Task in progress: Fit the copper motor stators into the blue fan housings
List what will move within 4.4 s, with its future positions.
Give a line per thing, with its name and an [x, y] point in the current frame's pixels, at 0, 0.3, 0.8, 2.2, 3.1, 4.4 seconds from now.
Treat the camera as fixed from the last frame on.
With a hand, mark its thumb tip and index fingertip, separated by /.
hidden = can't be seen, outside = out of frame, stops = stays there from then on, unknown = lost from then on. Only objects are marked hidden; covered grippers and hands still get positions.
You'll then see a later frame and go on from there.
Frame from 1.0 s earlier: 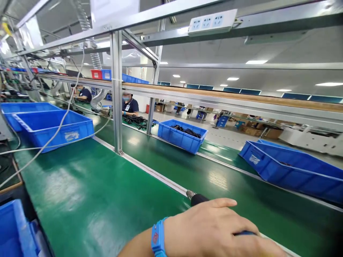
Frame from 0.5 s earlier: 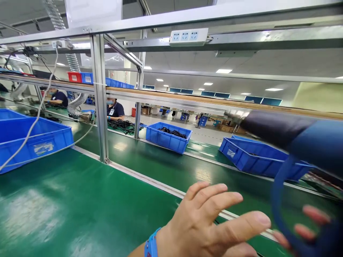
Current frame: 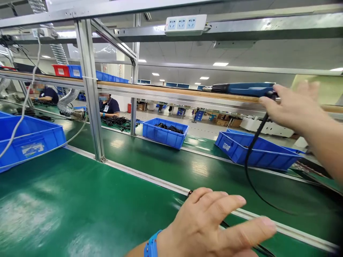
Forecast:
copper motor stator: hidden hidden [191, 239] outside stops
copper motor stator: hidden hidden [211, 244] [211, 244] [212, 243] outside
left hand: outside/[264, 225] [218, 245]/[215, 241] outside outside [203, 253]/[205, 244] [197, 230]/[207, 234]

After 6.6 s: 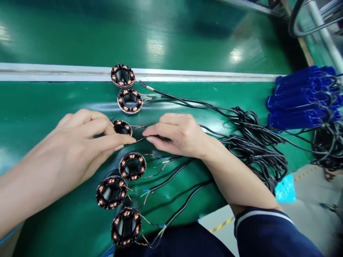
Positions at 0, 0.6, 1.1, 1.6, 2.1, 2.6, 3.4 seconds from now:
copper motor stator: [122, 130] [120, 130] [118, 130] [123, 136] [118, 140] stops
copper motor stator: [130, 101] [130, 101] [130, 101] [130, 101] [128, 99] [125, 110] [119, 115]
left hand: [120, 148]/[134, 141] [118, 149]/[132, 142] [116, 149]/[130, 146] [120, 156]/[133, 153] [132, 111]/[137, 102] [123, 122]/[136, 123] [108, 93]/[128, 92]
right hand: [149, 138]/[145, 136] [148, 138]/[141, 136] [146, 130]/[140, 138] [146, 148]/[149, 138] [149, 94]/[145, 101] [145, 104]/[146, 109] [140, 81]/[140, 84]

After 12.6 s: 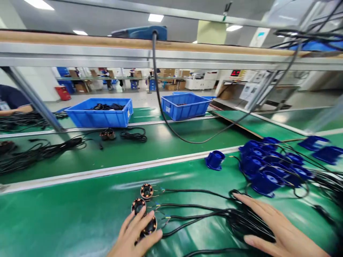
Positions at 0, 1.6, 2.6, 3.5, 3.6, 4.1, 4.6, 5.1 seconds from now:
bundle of black power cords: [134, 136] [152, 169] [151, 173] stops
bunch of copper stators with black cords: [38, 153] [38, 153] [38, 153] outside outside [75, 119] [102, 144] [59, 117]
right hand: [248, 231]/[239, 197] [167, 172]/[163, 166] [62, 171]/[57, 151] [40, 120]/[46, 114] [46, 117]/[50, 110] [99, 119]/[98, 115] [114, 146]/[117, 142] [90, 123]/[94, 116]

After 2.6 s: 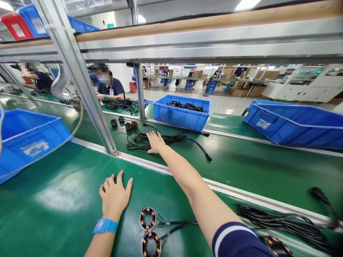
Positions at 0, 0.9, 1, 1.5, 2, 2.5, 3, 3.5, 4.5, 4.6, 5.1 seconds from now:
bunch of copper stators with black cords: [150, 141] [146, 101] [150, 99] [192, 112] [192, 143] [200, 108] [270, 124] [286, 192] [308, 223] stops
copper motor stator: hidden hidden hidden hidden hidden hidden hidden [188, 141] [192, 149] [193, 149] [161, 170]
left hand: [129, 180]/[120, 172] [129, 180]/[121, 172] [129, 180]/[121, 172] [128, 179]/[120, 171] [129, 178]/[121, 171] [130, 177]/[121, 170] [143, 168]/[133, 158] [176, 158]/[177, 148] [138, 190]/[135, 182] [133, 190]/[132, 183] [131, 190]/[134, 181]
right hand: [149, 153]/[147, 134] [154, 105]/[158, 101] [161, 104]/[163, 98] [200, 115]/[197, 110] [195, 147]/[197, 144] [202, 120]/[203, 112] [286, 137]/[282, 129] [294, 208]/[285, 195] [194, 152]/[195, 147] [195, 153]/[195, 149] [163, 187]/[160, 184]

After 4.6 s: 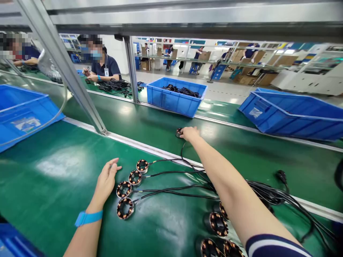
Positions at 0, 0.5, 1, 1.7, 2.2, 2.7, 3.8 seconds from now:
copper motor stator: [125, 208] [125, 208] [125, 208] [125, 208] [143, 223] [146, 221] [146, 225]
bunch of copper stators with black cords: [255, 191] [255, 191] [234, 186] [259, 196] stops
copper motor stator: [180, 133] [146, 149] [160, 154] stops
left hand: [115, 163]/[118, 159] [112, 163]/[118, 157] [139, 149]/[140, 141] [158, 158]/[156, 148] [145, 234]/[146, 232] [149, 228]/[151, 221] [148, 227]/[151, 224]
right hand: [180, 136]/[181, 133] [144, 163]/[142, 160] [250, 216]/[231, 170] [263, 203]/[253, 183] [160, 226]/[157, 223] [157, 229]/[154, 227] [156, 226]/[152, 223]

